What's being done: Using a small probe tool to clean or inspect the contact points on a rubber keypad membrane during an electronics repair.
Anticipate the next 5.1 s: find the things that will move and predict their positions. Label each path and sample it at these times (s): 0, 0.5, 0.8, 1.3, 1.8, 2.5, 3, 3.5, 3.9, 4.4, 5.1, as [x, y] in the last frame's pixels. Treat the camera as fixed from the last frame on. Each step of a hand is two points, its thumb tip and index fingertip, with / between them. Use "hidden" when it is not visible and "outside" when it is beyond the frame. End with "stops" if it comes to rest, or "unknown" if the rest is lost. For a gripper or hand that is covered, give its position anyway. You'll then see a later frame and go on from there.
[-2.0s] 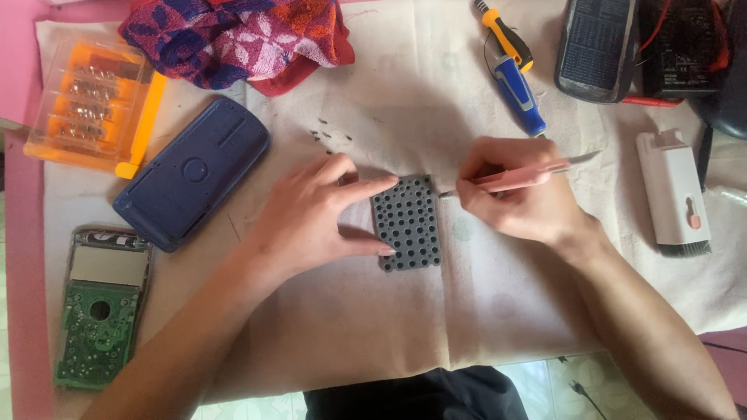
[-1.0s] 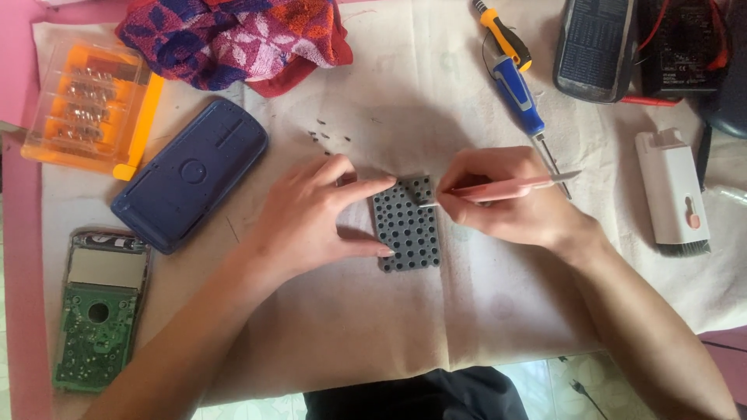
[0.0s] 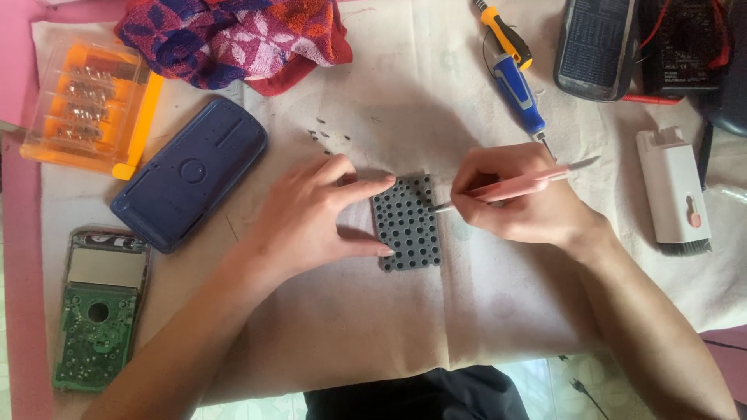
pink-handled metal probe tool: [516, 184] [506, 191] [505, 193] [517, 184] [503, 191] [514, 186] [501, 196] [487, 201] [513, 185] [481, 203] [477, 204]
right hand: [454, 203]/[461, 203] [447, 207]/[450, 206] [445, 208]/[451, 208] [451, 201]/[457, 201] [435, 207]/[442, 203] [453, 202]/[462, 202] [434, 209]/[442, 204] [425, 212]/[431, 208] [451, 201]/[460, 202] [422, 211]/[426, 204] [417, 212]/[421, 205]

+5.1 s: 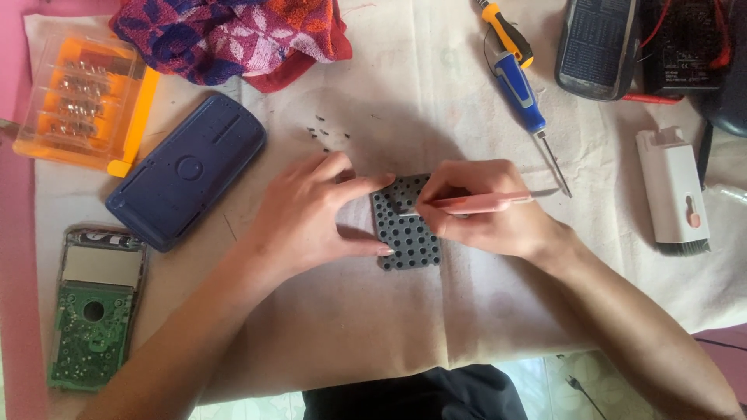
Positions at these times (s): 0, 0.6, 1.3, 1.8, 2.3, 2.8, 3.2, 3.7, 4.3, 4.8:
pink-handled metal probe tool: [479, 203] [517, 178] [475, 204] [475, 206] [465, 208] [470, 206] [454, 214] [467, 210] [474, 211] [473, 211]
left hand: [391, 256]/[378, 190] [388, 253]/[383, 186] [392, 256]/[374, 195] [388, 255]/[379, 191] [390, 255]/[374, 195] [390, 257]/[373, 197] [390, 258]/[365, 202] [391, 265]/[370, 200] [388, 268]/[374, 197] [388, 264]/[379, 192]
right hand: [418, 211]/[421, 203] [445, 193]/[450, 194] [412, 212]/[416, 200] [411, 212]/[415, 198] [404, 216]/[406, 203] [407, 216]/[411, 202] [393, 226]/[396, 211] [401, 219]/[407, 208] [408, 217]/[414, 209] [408, 216]/[412, 208]

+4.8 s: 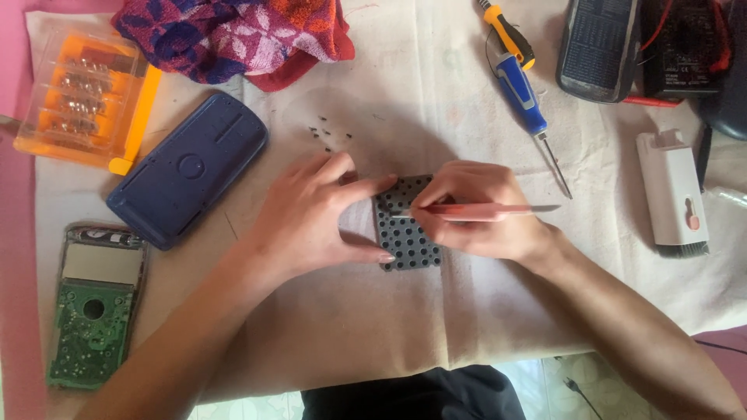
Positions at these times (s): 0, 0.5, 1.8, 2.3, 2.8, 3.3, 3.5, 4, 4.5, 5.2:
pink-handled metal probe tool: [475, 211] [464, 218] [460, 219] [466, 216] [461, 216] [481, 199] [480, 199] [471, 204] [477, 199] [463, 209]
left hand: [390, 264]/[381, 192] [392, 266]/[376, 199] [391, 267]/[369, 202] [392, 267]/[371, 199] [390, 267]/[371, 201] [390, 264]/[379, 193] [390, 263]/[384, 190] [389, 264]/[382, 191] [390, 263]/[386, 187] [390, 264]/[382, 191]
right hand: [411, 216]/[415, 208] [401, 225]/[405, 215] [395, 227]/[403, 216] [401, 221]/[407, 215] [396, 223]/[403, 217] [417, 212]/[421, 202] [416, 210]/[424, 206] [410, 215]/[417, 213] [413, 205]/[421, 210] [403, 216]/[407, 213]

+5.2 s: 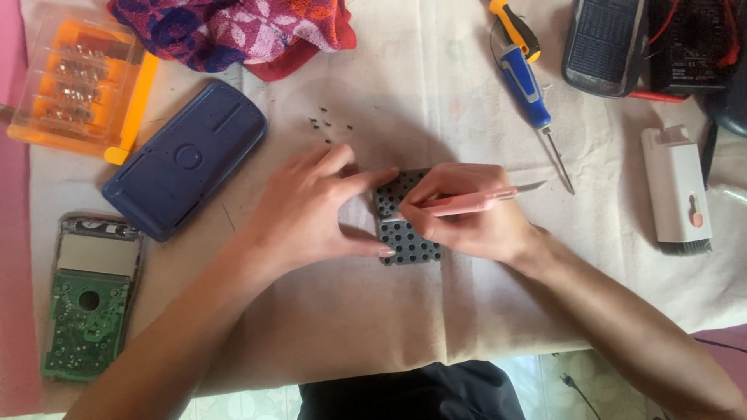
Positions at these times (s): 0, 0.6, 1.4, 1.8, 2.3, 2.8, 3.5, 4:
pink-handled metal probe tool: [465, 203] [488, 193] [500, 187] [500, 189] [483, 197] [487, 194] [489, 193] [509, 183]
right hand: [404, 209]/[407, 206] [429, 199]/[433, 205] [442, 194]/[447, 205] [443, 196]/[449, 207] [423, 203]/[428, 210] [430, 201]/[432, 209] [431, 201]/[432, 207] [446, 195]/[449, 205]

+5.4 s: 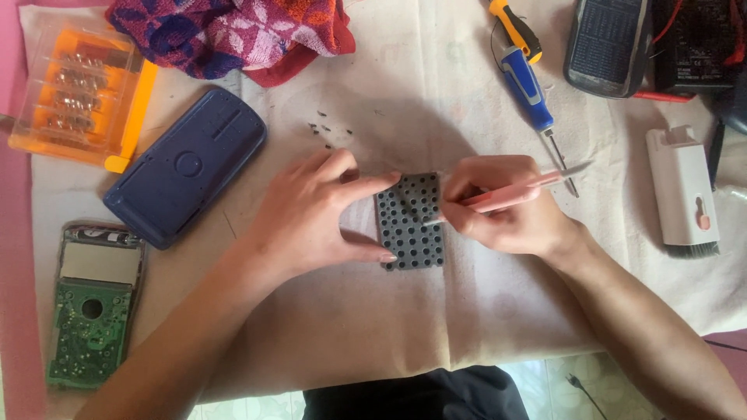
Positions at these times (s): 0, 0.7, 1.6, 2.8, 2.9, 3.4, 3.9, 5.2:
pink-handled metal probe tool: [508, 194] [512, 198] [503, 198] [514, 191] [510, 194] [525, 178] [509, 187] [505, 195]
right hand: [444, 201]/[454, 216] [451, 202]/[464, 217] [444, 202]/[454, 213] [450, 198]/[461, 216] [451, 205]/[473, 214] [458, 198]/[472, 210] [445, 207]/[464, 218] [446, 215]/[454, 227]

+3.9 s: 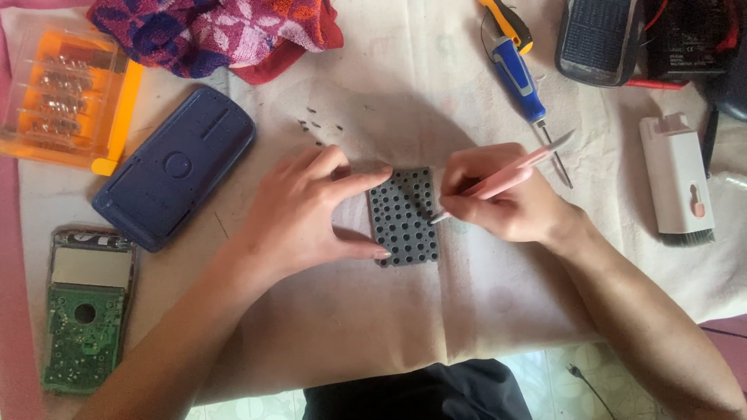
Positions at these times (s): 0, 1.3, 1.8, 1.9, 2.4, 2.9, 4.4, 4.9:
pink-handled metal probe tool: [502, 178] [498, 187] [494, 188] [496, 194] [499, 190] [500, 194] [482, 209] [504, 193]
right hand: [439, 201]/[457, 211] [439, 209]/[448, 220] [429, 213]/[435, 213] [433, 215]/[437, 221] [428, 218]/[444, 218] [432, 206]/[462, 224] [413, 220]/[425, 225] [440, 205]/[473, 220]

